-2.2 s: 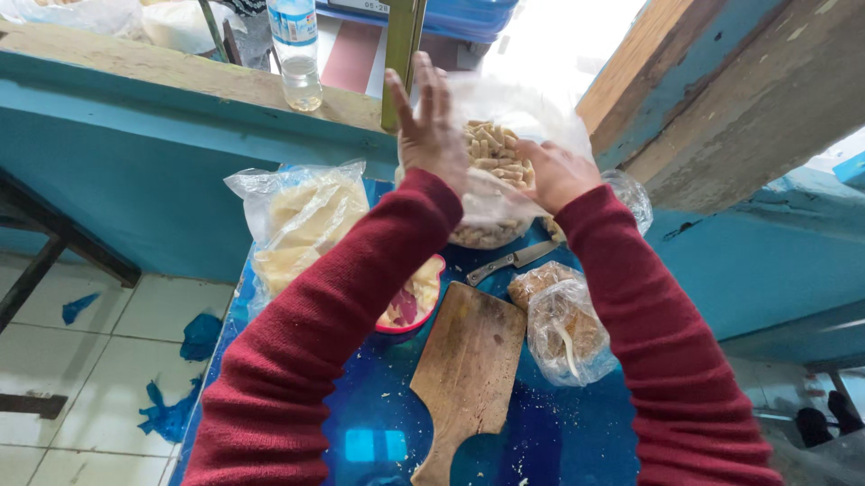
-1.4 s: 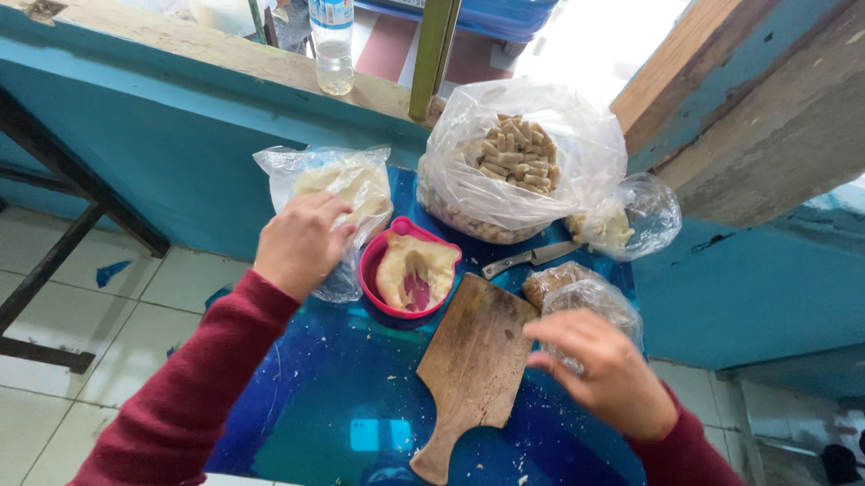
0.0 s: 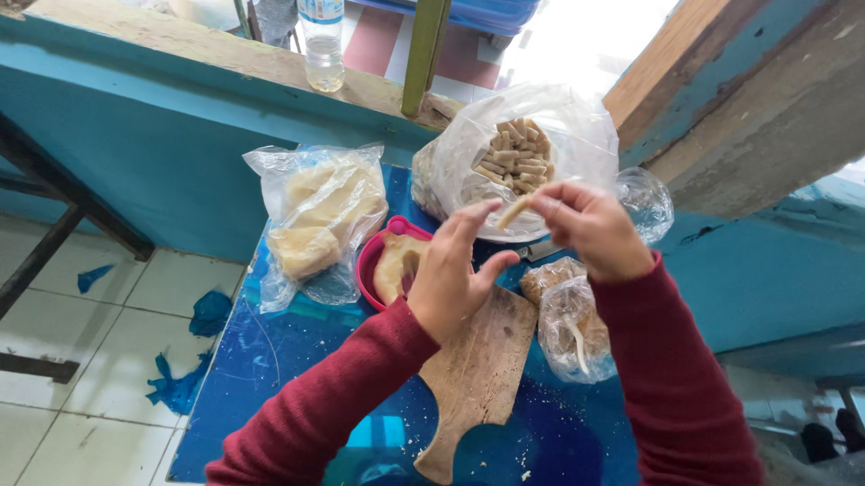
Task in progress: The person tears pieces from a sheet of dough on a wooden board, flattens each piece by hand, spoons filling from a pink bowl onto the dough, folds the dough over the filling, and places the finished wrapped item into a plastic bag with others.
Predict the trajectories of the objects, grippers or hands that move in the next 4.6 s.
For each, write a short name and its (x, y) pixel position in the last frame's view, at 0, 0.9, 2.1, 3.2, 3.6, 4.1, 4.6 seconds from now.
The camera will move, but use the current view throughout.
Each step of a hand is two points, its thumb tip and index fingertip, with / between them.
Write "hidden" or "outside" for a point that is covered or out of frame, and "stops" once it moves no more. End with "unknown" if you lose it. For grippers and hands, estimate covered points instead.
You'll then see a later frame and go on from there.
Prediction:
small dough roll: (515, 211) (500, 297) (383, 266) (436, 319) (442, 335) (443, 319) (445, 320)
left hand: (508, 256)/(496, 209) (514, 311)/(513, 295) (398, 275)/(383, 248) (444, 331)/(442, 315) (449, 341)/(454, 330) (450, 334)/(450, 307) (449, 333)/(451, 305)
right hand: (542, 203)/(534, 205) (527, 314)/(526, 296) (416, 326)/(408, 308) (459, 327)/(461, 316) (468, 345)/(471, 330) (488, 341)/(467, 316) (508, 331)/(466, 318)

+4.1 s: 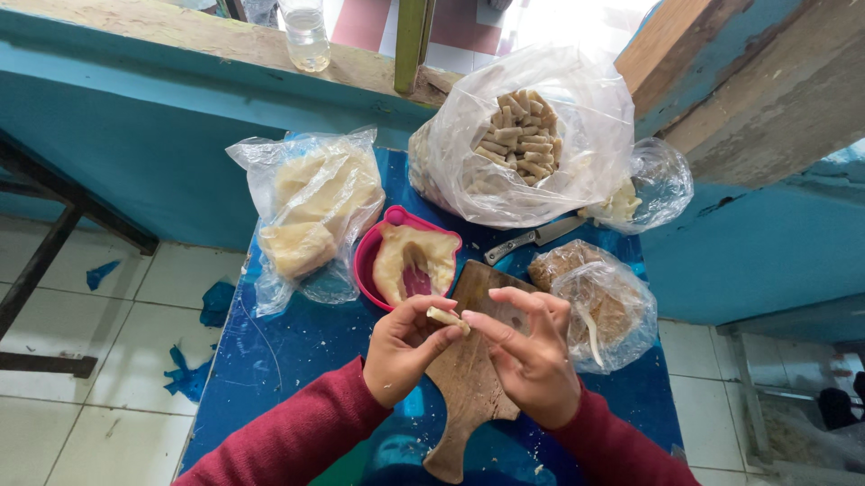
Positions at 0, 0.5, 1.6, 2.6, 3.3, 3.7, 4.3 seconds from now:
small dough roll: (446, 319) (448, 319) (478, 394) (585, 233) hidden hidden hidden
left hand: (454, 335)/(453, 305) (453, 333)/(454, 302) (483, 399)/(481, 380) (565, 251)/(578, 219) (317, 265)/(299, 228) (281, 235)/(288, 236) (317, 308)/(311, 312)
right hand: (494, 343)/(470, 319) (515, 331)/(470, 322) (503, 417)/(512, 403) (577, 435)/(589, 410) (569, 423)/(582, 400) (564, 410)/(576, 387) (561, 412)/(568, 393)

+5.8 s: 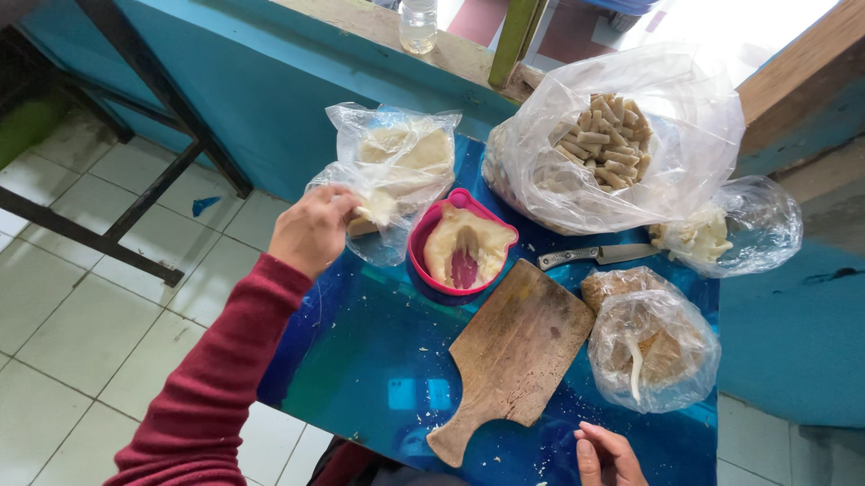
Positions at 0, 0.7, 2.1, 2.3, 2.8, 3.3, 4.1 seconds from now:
wooden cutting board: (519, 348) (521, 362) stops
thin dough wrapper: (370, 211) (519, 339) (519, 319) (530, 326) (516, 335) (510, 331) (519, 333)
left hand: (352, 210)/(357, 204) (528, 330)/(531, 315) (492, 305)/(504, 296) (514, 323)/(517, 322) (518, 327)/(523, 328) (510, 315)/(517, 322) (518, 333)/(526, 315)
right hand: (582, 440)/(588, 427) (469, 460)/(465, 418) (549, 318)/(555, 302) (548, 326)/(556, 304) (537, 334)/(548, 304) (542, 334)/(547, 323) (579, 323)/(584, 305)

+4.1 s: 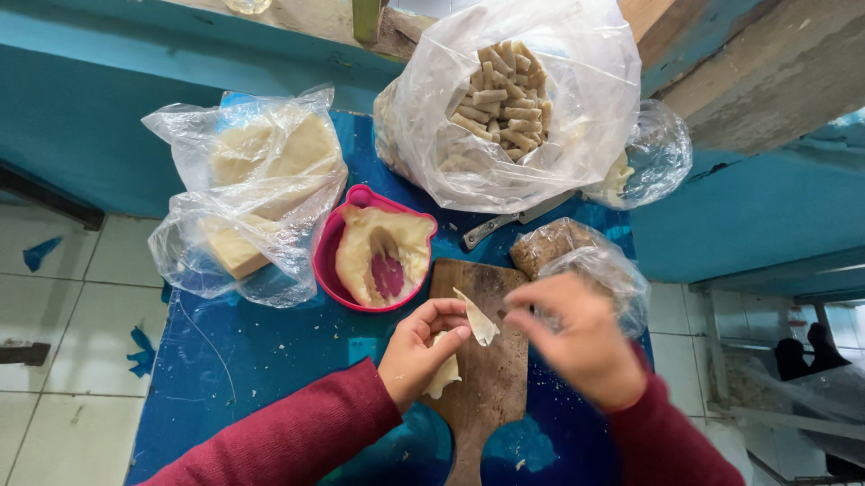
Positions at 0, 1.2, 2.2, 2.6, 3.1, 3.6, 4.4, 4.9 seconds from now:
thin dough wrapper: (465, 332) (460, 346) (389, 381) (372, 372) (468, 363) (478, 340) (476, 320) (478, 323)
left hand: (464, 333)/(467, 309) (466, 337)/(460, 322) (383, 385)/(398, 368) (377, 377)/(388, 344) (474, 356)/(482, 334) (468, 339)/(465, 295) (465, 330)/(465, 306) (468, 337)/(463, 310)
right hand: (524, 315)/(524, 295) (489, 341)/(484, 331) (489, 308)/(494, 287) (477, 312)/(486, 288) (485, 325)/(480, 323) (492, 331)/(474, 330) (493, 312)/(492, 300) (501, 313)/(499, 293)

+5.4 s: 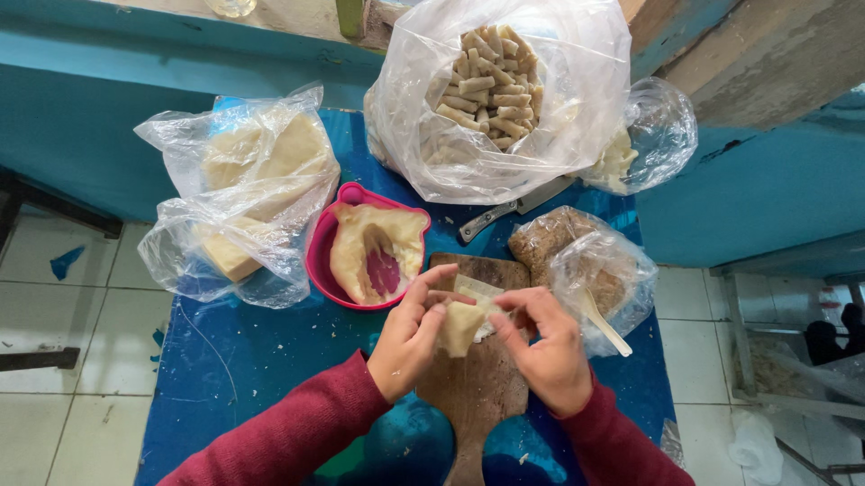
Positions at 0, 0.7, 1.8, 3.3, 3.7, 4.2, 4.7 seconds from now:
thin dough wrapper: (464, 325) (516, 343) (507, 343) (518, 316) (515, 326) (524, 327) (534, 328)
left hand: (442, 307)/(453, 265) (444, 307)/(440, 254) (469, 326)/(470, 268) (451, 318)/(443, 314) (441, 320)/(438, 312) (449, 313)/(439, 310) (446, 332)/(460, 305)
right hand: (497, 320)/(502, 303) (524, 318)/(517, 314) (485, 338)/(486, 318) (498, 305)/(505, 290) (495, 315)/(504, 306) (500, 299)/(506, 295) (513, 311)/(518, 290)

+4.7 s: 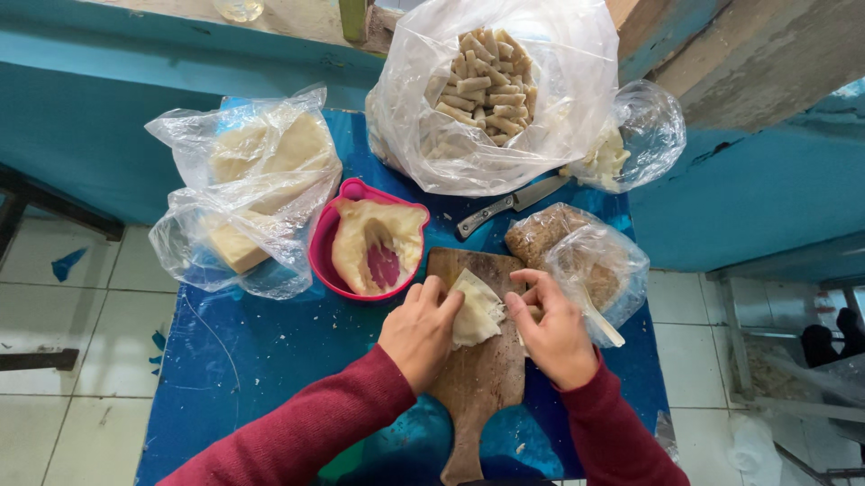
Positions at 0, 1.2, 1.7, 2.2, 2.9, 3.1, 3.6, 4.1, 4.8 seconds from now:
thin dough wrapper: (530, 319) (486, 330) (475, 327) (412, 351) (427, 360) (449, 357) (470, 343) (463, 337) (457, 343)
left hand: (444, 322)/(458, 296) (476, 340)/(479, 338) (455, 326)/(448, 311) (391, 325)/(393, 324) (413, 343)/(410, 315) (438, 349)/(437, 319) (456, 351)/(452, 310) (451, 360)/(443, 324) (239, 252)/(232, 253)
right hand: (509, 302)/(514, 282) (485, 327)/(488, 318) (500, 315)/(492, 312) (496, 326)/(499, 317) (444, 358)/(451, 340) (472, 346)/(458, 332) (477, 344)/(488, 327) (465, 341)/(482, 307) (461, 341)/(481, 307)

